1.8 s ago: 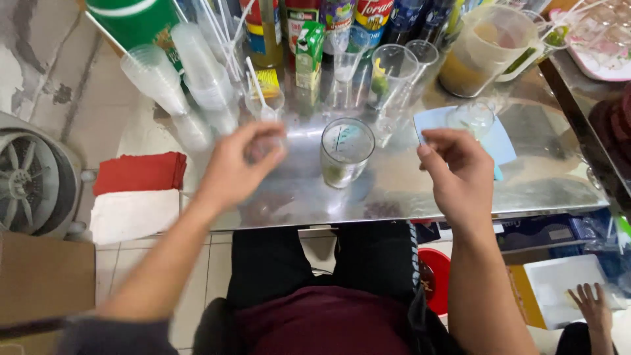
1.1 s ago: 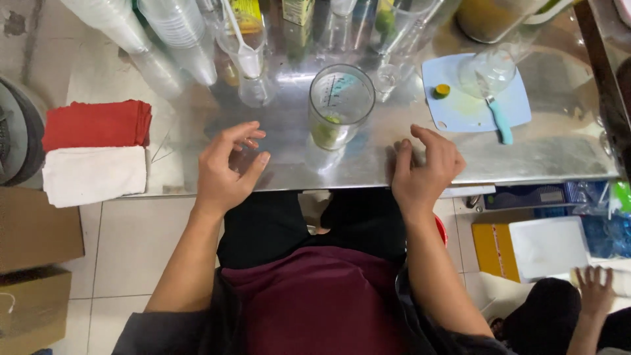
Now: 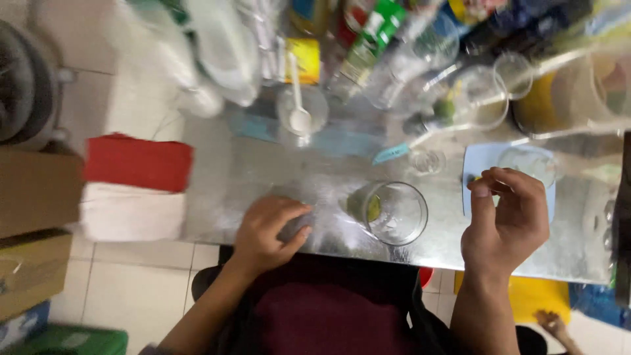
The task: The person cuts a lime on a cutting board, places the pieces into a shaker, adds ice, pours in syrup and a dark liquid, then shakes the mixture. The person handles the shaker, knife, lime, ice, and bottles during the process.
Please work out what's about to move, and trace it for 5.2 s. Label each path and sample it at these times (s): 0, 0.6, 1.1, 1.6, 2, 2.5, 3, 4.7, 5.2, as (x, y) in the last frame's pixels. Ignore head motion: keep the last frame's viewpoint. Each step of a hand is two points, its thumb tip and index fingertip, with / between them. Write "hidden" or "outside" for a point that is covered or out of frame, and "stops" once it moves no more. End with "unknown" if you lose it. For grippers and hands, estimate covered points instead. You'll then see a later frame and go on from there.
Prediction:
clear shaker glass with lime: (390, 212) (390, 212) (390, 212) (390, 212) (390, 212) (390, 212) (390, 212) (387, 295) outside
red cloth: (138, 163) (138, 163) (156, 160) (169, 157) (143, 153) (103, 152) (121, 200) (181, 136) (181, 136)
left hand: (308, 224)/(308, 209) (82, 236)/(87, 214) (133, 175)/(140, 161) (144, 164)/(148, 147) (119, 142)/(106, 120) (27, 101)/(46, 87) (67, 153)/(88, 171) (398, 336)/(398, 271) outside
right hand: (482, 184)/(493, 178) (200, 219)/(197, 196) (177, 232)/(174, 208) (162, 159)/(147, 148) (142, 151)/(135, 145) (49, 136)/(127, 153) (35, 195)/(59, 190) outside outside

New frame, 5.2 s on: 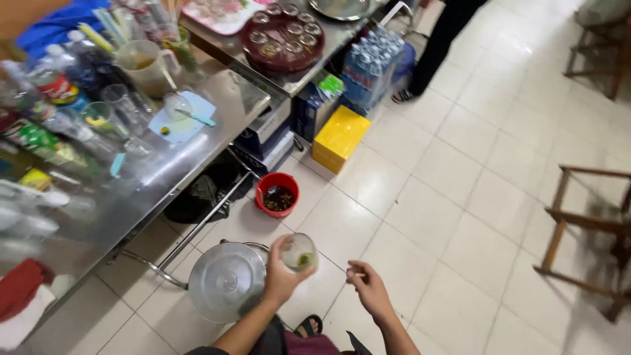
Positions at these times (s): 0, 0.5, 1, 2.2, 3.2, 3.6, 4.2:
clear shaker glass with lime: (297, 253) (326, 213) (338, 139) (330, 138) (327, 133) (329, 135) (329, 139)
yellow cooler lid: (341, 132) (341, 132) (341, 132) (341, 132) (340, 110) (326, 115) (326, 115)
left hand: (314, 270)/(289, 237) (342, 221)/(318, 195) (347, 144)/(333, 119) (340, 137)/(324, 128) (337, 137)/(325, 121) (337, 139)/(328, 125) (335, 143)/(328, 128)
right hand: (353, 275)/(347, 265) (343, 214)/(346, 198) (388, 156)/(386, 155) (353, 131)/(357, 133) (347, 118)/(344, 112) (342, 114)/(341, 112) (340, 139)/(340, 142)

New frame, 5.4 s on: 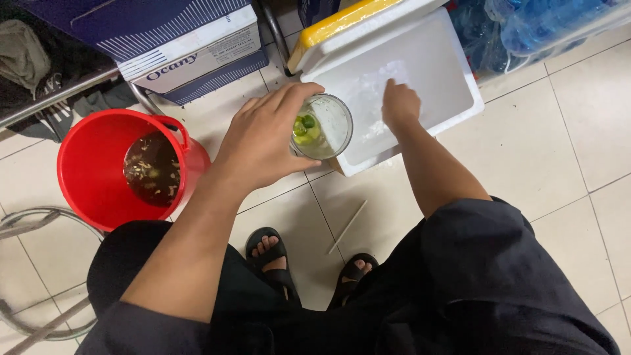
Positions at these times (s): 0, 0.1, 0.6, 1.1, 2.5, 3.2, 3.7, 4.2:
clear shaker glass with lime: (319, 126) (321, 125) (328, 122) (355, 121) (366, 119) (334, 137) (316, 125) (303, 109)
yellow cooler lid: (360, 22) (360, 22) (360, 22) (360, 22) (360, 22) (417, 17) (408, 5) (450, 15)
clear plastic ice scoop cup: (382, 86) (390, 85) (391, 83) (412, 83) (420, 91) hidden hidden hidden
left hand: (318, 167)/(318, 94) (318, 166)/(320, 94) (322, 159)/(328, 86) (355, 159)/(348, 89) (357, 154)/(369, 91) (344, 178)/(332, 98) (328, 166)/(310, 84) (318, 150)/(294, 67)
right hand: (393, 108)/(392, 92) (379, 116)/(375, 100) (386, 103)/(382, 91) (435, 102)/(445, 89) (453, 73)/(472, 62) (396, 71)/(417, 24) (379, 72)/(400, 14) (396, 47)/(415, 2)

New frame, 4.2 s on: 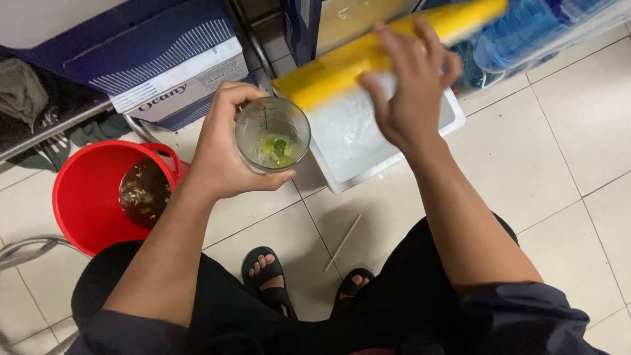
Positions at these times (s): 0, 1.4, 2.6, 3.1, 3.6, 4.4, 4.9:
clear shaker glass with lime: (273, 135) (224, 101) outside hidden hidden hidden hidden
yellow cooler lid: (386, 51) (372, 117) (349, 124) stops
left hand: (291, 172)/(262, 96) (256, 116)/(182, 66) outside unknown
right hand: (360, 72)/(375, 30) (301, 108)/(309, 80) unknown

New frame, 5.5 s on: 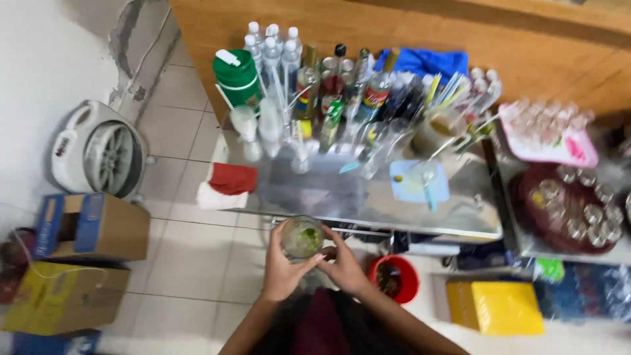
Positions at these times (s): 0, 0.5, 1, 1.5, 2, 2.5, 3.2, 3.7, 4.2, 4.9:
clear shaker glass with lime: (302, 239) (256, 241) (281, 234) (346, 179) (346, 175) (347, 169) (339, 154) stops
Torani bottle of pale yellow syrup: (307, 89) (307, 89) (307, 89) (307, 89) (307, 89) (307, 89) (304, 83) hidden hidden (308, 188)
gold bottle cap: (312, 49) (312, 49) (312, 49) (312, 49) (312, 49) (312, 49) hidden hidden hidden (338, 89)
left hand: (320, 255)/(291, 221) (266, 270)/(239, 216) (294, 256)/(268, 212) (362, 189)/(327, 170) (363, 184)/(332, 171) (361, 175)/(331, 163) (347, 166)/(323, 146) (329, 162)/(310, 152) (322, 75)/(291, 63) (285, 194)/(315, 198)
right hand: (312, 259)/(321, 226) (265, 263)/(281, 228) (289, 256)/(306, 219) (387, 215)/(384, 195) (458, 192)/(454, 186) (396, 102)/(394, 96) (306, 54)/(305, 33) unknown

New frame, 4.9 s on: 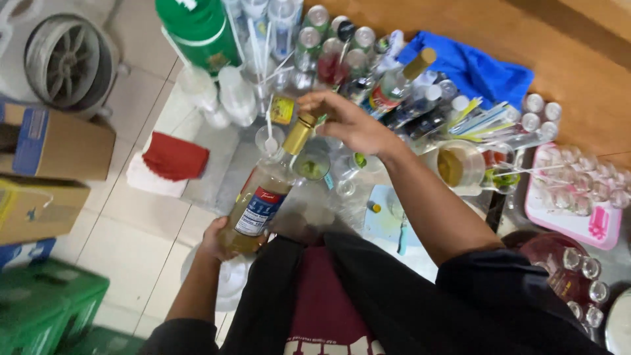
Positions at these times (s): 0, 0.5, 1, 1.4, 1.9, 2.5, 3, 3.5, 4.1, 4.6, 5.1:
Torani bottle of pale yellow syrup: (264, 195) (249, 206) (245, 208) (248, 212) (248, 209) (248, 207) (249, 208) (266, 213) (281, 216) (295, 138) (304, 76)
gold bottle cap: (308, 119) (309, 147) (326, 158) (337, 172) (337, 167) (336, 166) (339, 168) (340, 168) (343, 165) (355, 63) outside
left hand: (223, 210)/(265, 216) (217, 213)/(237, 216) (221, 221)/(231, 218) (226, 235)/(236, 230) (226, 237)/(239, 231) (226, 236)/(235, 228) (228, 238)/(235, 226) (251, 256)/(253, 230) (253, 243)/(272, 239) (286, 193)/(268, 145) (283, 125)/(255, 63)
right hand: (318, 124)/(300, 99) (304, 147)/(299, 143) (323, 165)/(320, 151) (333, 174)/(332, 163) (334, 170)/(334, 160) (337, 169)/(337, 160) (335, 171)/(336, 162) (335, 170)/(338, 158) (344, 173)/(331, 157) (357, 7)/(348, 1) outside

